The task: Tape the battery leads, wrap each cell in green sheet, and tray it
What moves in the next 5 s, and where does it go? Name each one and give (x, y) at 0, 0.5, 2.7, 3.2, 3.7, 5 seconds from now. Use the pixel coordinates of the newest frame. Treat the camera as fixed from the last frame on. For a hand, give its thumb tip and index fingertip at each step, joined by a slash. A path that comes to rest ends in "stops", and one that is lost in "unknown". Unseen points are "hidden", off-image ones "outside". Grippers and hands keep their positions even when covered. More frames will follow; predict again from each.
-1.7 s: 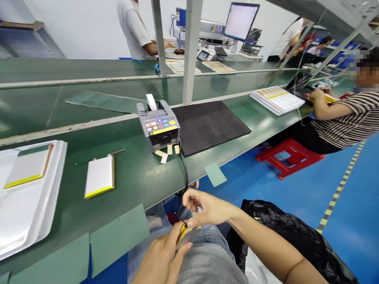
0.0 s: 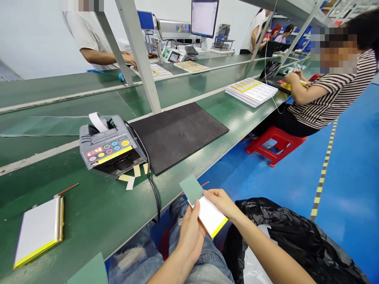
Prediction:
silver battery cell with yellow edge: (210, 215) (207, 253) outside outside outside hidden
small green sheet: (192, 189) (200, 207) outside outside outside outside
left hand: (200, 201)/(201, 196) (195, 224)/(201, 211) outside outside outside (86, 109)/(90, 113)
right hand: (203, 192)/(205, 203) (213, 221)/(211, 217) unknown

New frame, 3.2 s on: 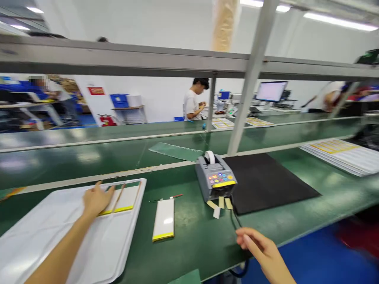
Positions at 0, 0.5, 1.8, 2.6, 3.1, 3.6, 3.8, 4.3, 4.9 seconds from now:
silver battery cell with yellow edge: (108, 203) (118, 198) stops
small green sheet: (115, 187) (123, 184) stops
nearly empty white tape roll: (210, 157) (210, 157) (210, 155) (209, 150) (212, 149) (212, 149) (211, 150) (213, 149) (217, 151)
left hand: (117, 184)/(107, 181) (122, 178)/(120, 169) (215, 146)/(212, 148) (212, 141)/(211, 143) (215, 139)/(213, 140) (215, 140)/(213, 140) (215, 140)/(213, 141) (217, 140)/(215, 140) (225, 141)/(223, 142)
right hand: (246, 232)/(240, 231) (239, 178)/(236, 173) (224, 159)/(225, 163) (229, 170)/(226, 161) (221, 162)/(219, 161) (229, 177)/(228, 163) (229, 177)/(228, 163) (218, 159)/(222, 160) (217, 163)/(218, 155)

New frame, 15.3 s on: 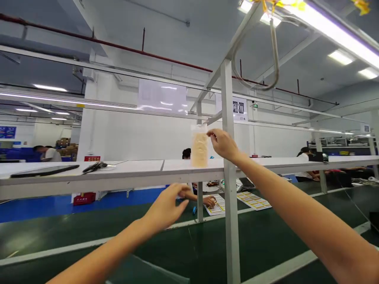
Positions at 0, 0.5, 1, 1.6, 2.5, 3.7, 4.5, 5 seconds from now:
full beige tape roll: hidden hidden (196, 115) outside hidden hidden hidden hidden
left hand: (187, 201)/(193, 190) (199, 138)/(193, 135) (200, 136)/(194, 134) outside unknown
right hand: (213, 135)/(207, 135) (195, 131)/(196, 132) (201, 112)/(197, 116) unknown

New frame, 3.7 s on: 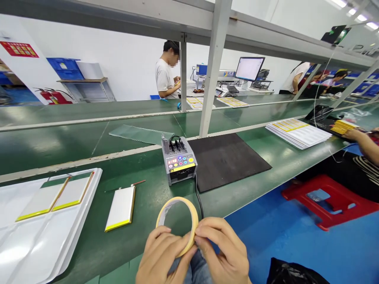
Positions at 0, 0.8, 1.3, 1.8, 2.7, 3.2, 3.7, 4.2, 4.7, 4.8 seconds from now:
full beige tape roll: (177, 226) (184, 222) (199, 246) (208, 207) (190, 138) (173, 121) (173, 122) (172, 131) stops
left hand: (187, 245)/(194, 244) (193, 242)/(196, 238) (201, 262)/(211, 273) (179, 258)/(192, 240) (196, 195)/(202, 205) (170, 137)/(162, 133) (164, 150)/(168, 137) (152, 138)/(153, 135) (175, 127)/(168, 126) (175, 126)/(167, 124)
right hand: (200, 237)/(196, 234) (209, 234)/(206, 239) (217, 207)/(214, 204) (209, 192)/(204, 190) (196, 126)/(187, 124) (176, 109)/(168, 109) (173, 111)/(167, 113) (171, 121)/(165, 122) (169, 127)/(168, 129) (170, 127)/(169, 129)

